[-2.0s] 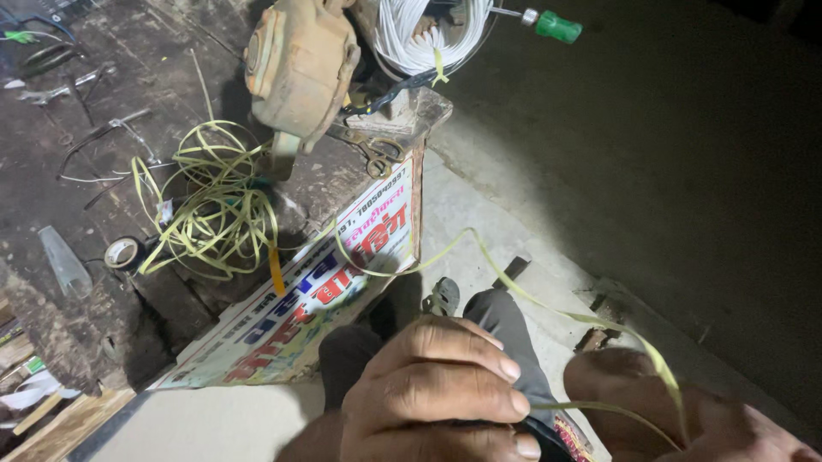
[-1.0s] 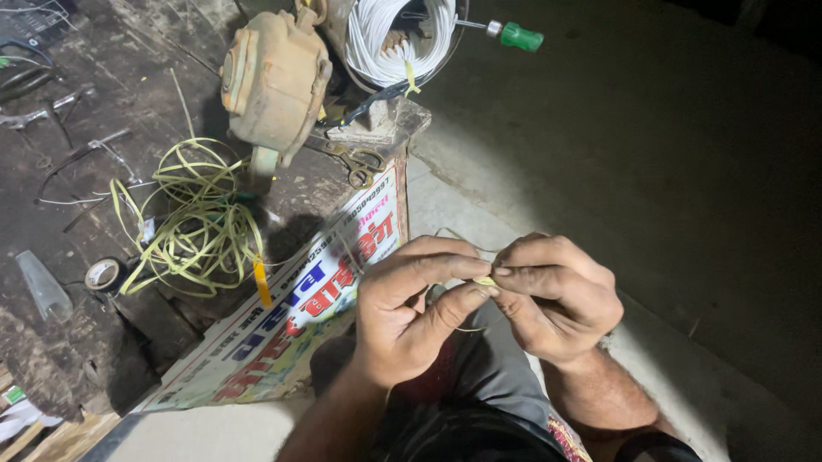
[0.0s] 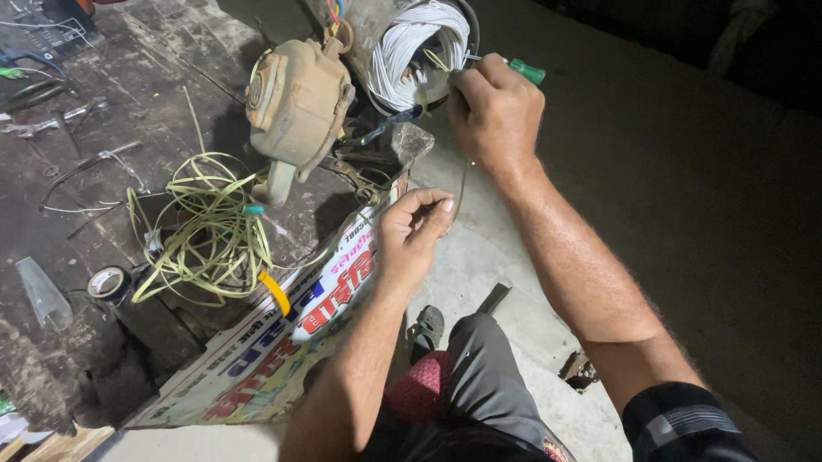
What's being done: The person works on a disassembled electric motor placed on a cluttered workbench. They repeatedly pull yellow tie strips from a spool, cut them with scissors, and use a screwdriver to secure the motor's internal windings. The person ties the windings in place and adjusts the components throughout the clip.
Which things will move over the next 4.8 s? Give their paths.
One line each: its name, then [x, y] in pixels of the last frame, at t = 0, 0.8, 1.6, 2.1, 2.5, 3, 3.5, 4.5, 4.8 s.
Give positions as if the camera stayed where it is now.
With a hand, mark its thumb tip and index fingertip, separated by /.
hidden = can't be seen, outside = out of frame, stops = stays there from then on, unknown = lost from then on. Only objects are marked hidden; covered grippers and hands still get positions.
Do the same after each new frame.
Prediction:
yellow tie strip: [462, 186] [468, 162] [438, 104] [457, 90] [436, 91] [423, 93] [409, 115] [480, 96] [477, 91]
green-handled screwdriver: [516, 69] [516, 69] [486, 63] [530, 135] [531, 142] hidden hidden hidden hidden
left hand: [449, 207]/[450, 201] [460, 150]/[438, 115] [441, 104]/[422, 73] [430, 113]/[414, 85] [441, 125]/[423, 85] [433, 145]/[449, 121] [414, 189]/[405, 161] [449, 113]/[451, 104] [444, 116]/[448, 112]
right hand: [455, 88]/[458, 83] [433, 80]/[442, 76] [496, 82]/[503, 68] [533, 152]/[537, 126] [535, 158]/[519, 166] [501, 276]/[499, 273] [344, 187]/[338, 183] [490, 135]/[489, 136] [482, 109]/[466, 87]

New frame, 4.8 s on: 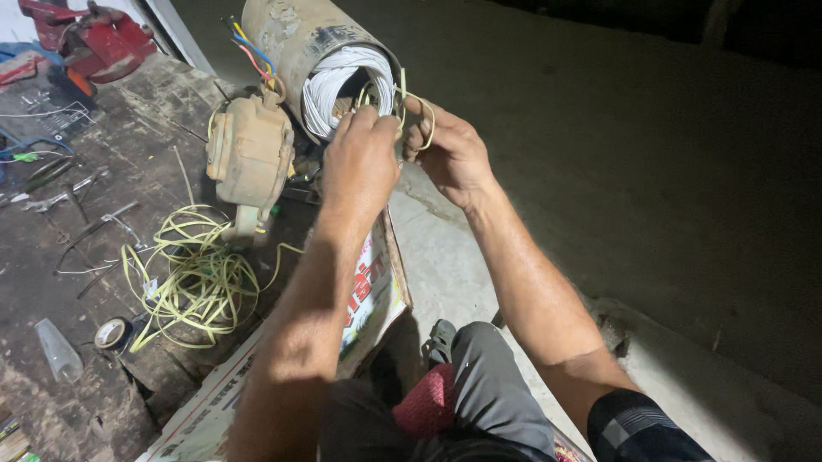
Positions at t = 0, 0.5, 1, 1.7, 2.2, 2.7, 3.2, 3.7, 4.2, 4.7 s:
yellow tie strip: [417, 109] [425, 113] [413, 111] [384, 137] [384, 137] [385, 155] [405, 165] [394, 158] [401, 116] [405, 116]
left hand: [391, 136]/[394, 132] [382, 157]/[358, 109] [383, 141]/[361, 116] [371, 198]/[382, 206] [429, 182]/[430, 191] [433, 216]/[427, 224] [476, 247]/[473, 251] [467, 254]/[457, 254] [384, 144]/[361, 101] [385, 111]/[373, 104]
right hand: [425, 124]/[409, 106] [446, 133]/[439, 134] [484, 104]/[468, 111] [408, 100]/[411, 95] [385, 81]/[418, 103] [383, 93]/[419, 109] [381, 81]/[421, 103] [410, 127]/[411, 144] [425, 133]/[423, 153] [427, 139]/[427, 157]

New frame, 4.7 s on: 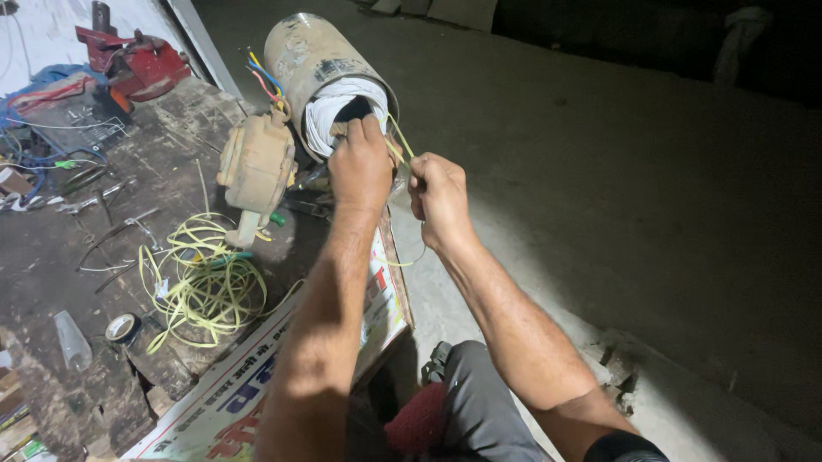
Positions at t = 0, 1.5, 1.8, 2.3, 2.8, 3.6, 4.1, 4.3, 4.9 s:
yellow tie strip: [401, 141] [395, 143] [396, 158] [390, 141] [405, 140] [420, 153] [396, 121] stops
left hand: [385, 136]/[373, 130] [404, 151]/[391, 155] [380, 135]/[384, 140] [385, 184]/[382, 177] [399, 150]/[405, 151] [401, 137]/[412, 148] [403, 158]/[398, 162] [396, 171]/[393, 164] [382, 155]/[380, 154]
right hand: [419, 163]/[418, 179] [401, 190]/[413, 199] [407, 199]/[416, 176] [392, 171]/[393, 158] [417, 150]/[419, 136] [466, 92]/[451, 112] [436, 40]/[437, 74] [431, 48]/[436, 81] [456, 57]/[451, 89]

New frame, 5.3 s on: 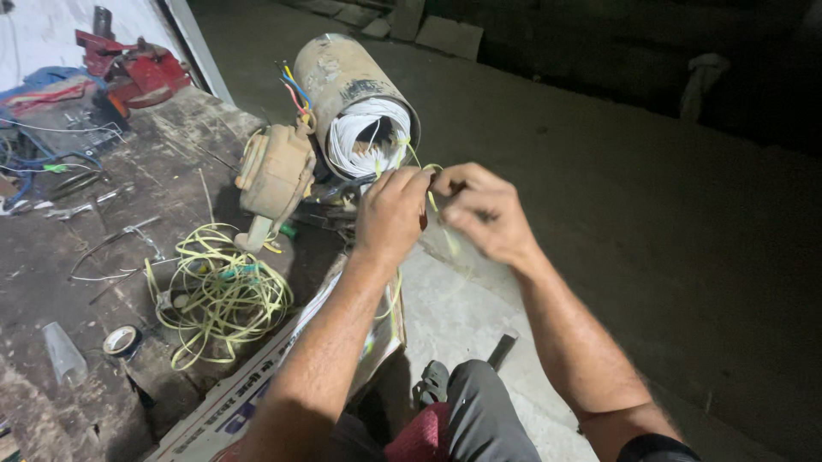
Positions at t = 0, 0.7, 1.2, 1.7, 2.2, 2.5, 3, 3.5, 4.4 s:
yellow tie strip: [426, 180] [427, 203] [421, 151] [431, 133] [424, 145] [411, 151] [372, 185] stops
left hand: [419, 194]/[430, 172] [413, 178]/[414, 177] [412, 172]/[410, 173] [380, 196]/[394, 187] [414, 216]/[418, 212] [413, 224]/[415, 221] [361, 178]/[316, 119] [352, 153]/[327, 126] [251, 275]/[246, 271]
right hand: [444, 209]/[446, 205] [433, 159]/[432, 155] [440, 146]/[435, 138] [479, 103]/[473, 110] [454, 90]/[455, 108] [438, 91]/[437, 106] [385, 142]/[361, 94] [366, 137]/[354, 97] [477, 199]/[486, 182]

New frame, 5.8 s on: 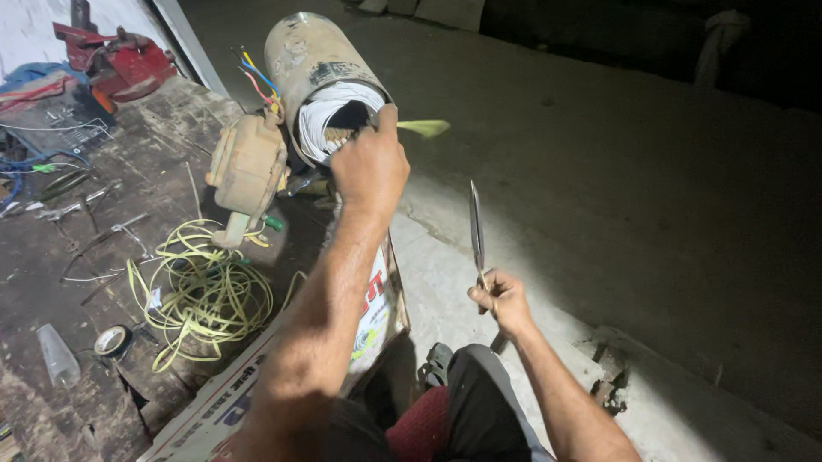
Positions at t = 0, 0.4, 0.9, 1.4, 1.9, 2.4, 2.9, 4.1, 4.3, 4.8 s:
yellow tie strip: [414, 126] [388, 174] [396, 174] [392, 174] [353, 195] hidden hidden hidden hidden hidden
brass-handled scissors: [480, 263] [501, 189] [440, 153] [436, 147] [439, 140] [422, 242] [301, 240] [312, 247] stops
left hand: [394, 142]/[388, 119] [385, 173]/[394, 163] [402, 199]/[413, 187] [402, 202]/[410, 190] [350, 194]/[356, 180] [118, 300]/[126, 289] [189, 309]/[187, 302] [237, 148]/[236, 139] [230, 160]/[233, 150] [151, 221]/[159, 211]
right hand: [469, 292]/[481, 293] [492, 219]/[526, 210] [467, 167]/[483, 157] [467, 159]/[478, 150] [470, 151]/[489, 143] [444, 266]/[464, 240] [317, 259]/[313, 235] [372, 125]/[386, 90] [372, 130]/[384, 94] [369, 245]/[396, 193]

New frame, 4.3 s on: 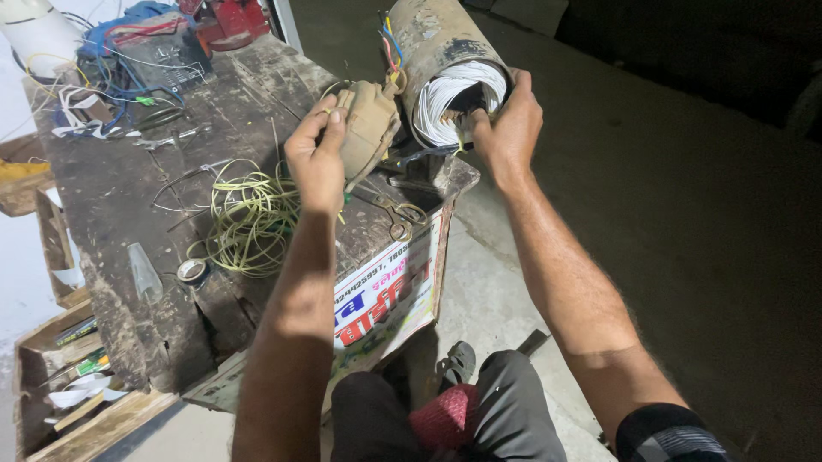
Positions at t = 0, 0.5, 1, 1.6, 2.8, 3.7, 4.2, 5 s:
left hand: [339, 116]/[342, 108] [259, 162]/[264, 154] [341, 135]/[339, 120] [437, 118]/[415, 74] [437, 113]/[417, 91] [438, 130]/[465, 83] [439, 132]/[477, 80] [468, 102]/[469, 75]
right hand: [480, 111]/[503, 77] [487, 226]/[542, 178] [551, 447]/[536, 423] [490, 111]/[507, 55] [481, 102]/[487, 74] [489, 110]/[482, 73] [494, 110]/[499, 90] [497, 104]/[507, 93]

